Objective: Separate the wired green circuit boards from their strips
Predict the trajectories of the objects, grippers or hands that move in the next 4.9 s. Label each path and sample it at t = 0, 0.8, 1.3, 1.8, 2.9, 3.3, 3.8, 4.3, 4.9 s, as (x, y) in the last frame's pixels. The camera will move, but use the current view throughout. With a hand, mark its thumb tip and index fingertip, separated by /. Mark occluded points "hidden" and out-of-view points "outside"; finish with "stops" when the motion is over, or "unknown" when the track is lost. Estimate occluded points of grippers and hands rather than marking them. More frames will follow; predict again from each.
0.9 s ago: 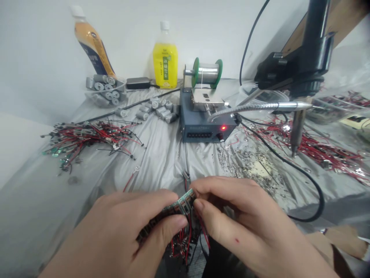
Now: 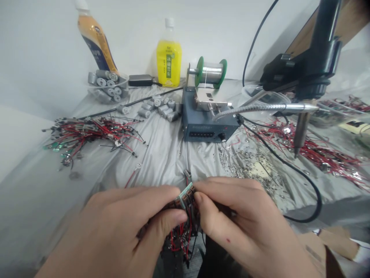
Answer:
green circuit board strip with red and black wires: (176, 204) (172, 204) (174, 201) (178, 201) (169, 191) (169, 196) (165, 196) (165, 192) (165, 188)
left hand: (169, 206)/(172, 220) (199, 193)/(200, 196) (169, 199)/(173, 213) unknown
right hand: (198, 197)/(223, 228) (188, 200)/(214, 231) (191, 195)/(212, 223) (194, 198)/(212, 225) (190, 185)/(195, 206) (193, 197)/(202, 220) (195, 187)/(217, 226) (195, 171)/(204, 203) (192, 191)/(184, 202)

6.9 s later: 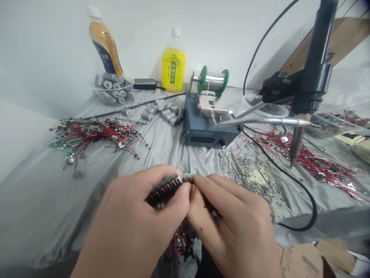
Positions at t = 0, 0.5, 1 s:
green circuit board strip with red and black wires: (169, 188) (167, 188) (166, 179)
left hand: (173, 182)/(180, 196) (170, 180)/(172, 197) unknown
right hand: (194, 187)/(186, 200) (195, 186)/(199, 215) (197, 176)/(192, 192)

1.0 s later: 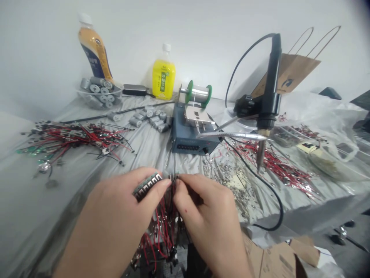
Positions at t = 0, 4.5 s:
green circuit board strip with red and black wires: (150, 186) (151, 206)
right hand: (181, 183)/(175, 198) (170, 197)/(167, 197)

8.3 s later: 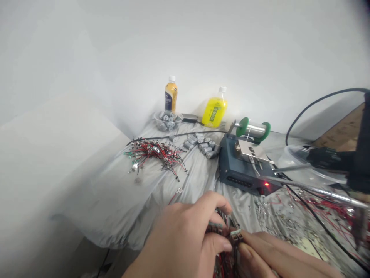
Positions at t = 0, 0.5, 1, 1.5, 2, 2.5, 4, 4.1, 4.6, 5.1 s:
green circuit board strip with red and black wires: (225, 233) (228, 238) (226, 235) (215, 228) (216, 222) (203, 218) (215, 222) (216, 222) (218, 223) (221, 222)
left hand: (216, 237)/(232, 218) (217, 236)/(233, 240) (217, 236)/(232, 243) (214, 228)/(228, 233) (219, 221)/(230, 226) (213, 222)/(210, 203) (213, 219)/(214, 220) (212, 218)/(214, 217) (222, 226)/(212, 206) (224, 229)/(218, 210)

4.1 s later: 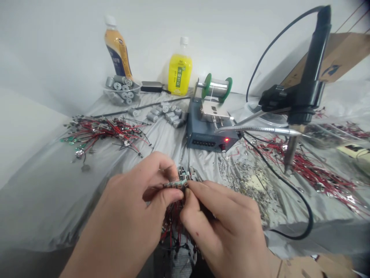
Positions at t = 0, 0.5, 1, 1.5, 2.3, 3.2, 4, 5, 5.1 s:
green circuit board strip with red and black wires: (175, 186) (179, 186) (181, 184) (185, 193) (184, 187) (185, 185) (188, 184) (189, 181) (189, 181)
left hand: (172, 183)/(173, 182) (182, 187)/(172, 172) (185, 189)/(179, 174) (185, 196)/(183, 178) (199, 179)/(200, 167) (179, 187)/(180, 182) (181, 184)/(190, 180) (179, 178)/(194, 177) (176, 182)/(192, 180)
right hand: (193, 191)/(190, 219) (198, 181)/(199, 211) (187, 187)/(183, 201) (187, 198)/(181, 213) (188, 196)/(184, 216) (194, 190)/(187, 218) (204, 187)/(196, 177) (200, 187)/(187, 192) (200, 188)/(185, 193)

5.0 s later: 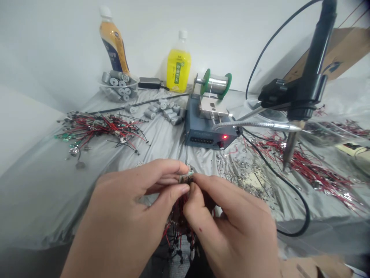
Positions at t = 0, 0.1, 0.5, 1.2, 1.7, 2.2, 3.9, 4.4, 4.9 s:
left hand: (175, 175)/(190, 174) (172, 179)/(188, 177) (172, 176)/(189, 178) (175, 181)/(181, 166) (169, 177)/(182, 165) (169, 177)/(172, 171) (171, 171)/(179, 181) (199, 190)/(192, 184) (175, 186)/(184, 171)
right hand: (196, 185)/(183, 189) (197, 186)/(182, 191) (196, 181)/(181, 185) (200, 178)/(189, 169) (187, 189)/(181, 196) (191, 184)/(187, 213) unknown

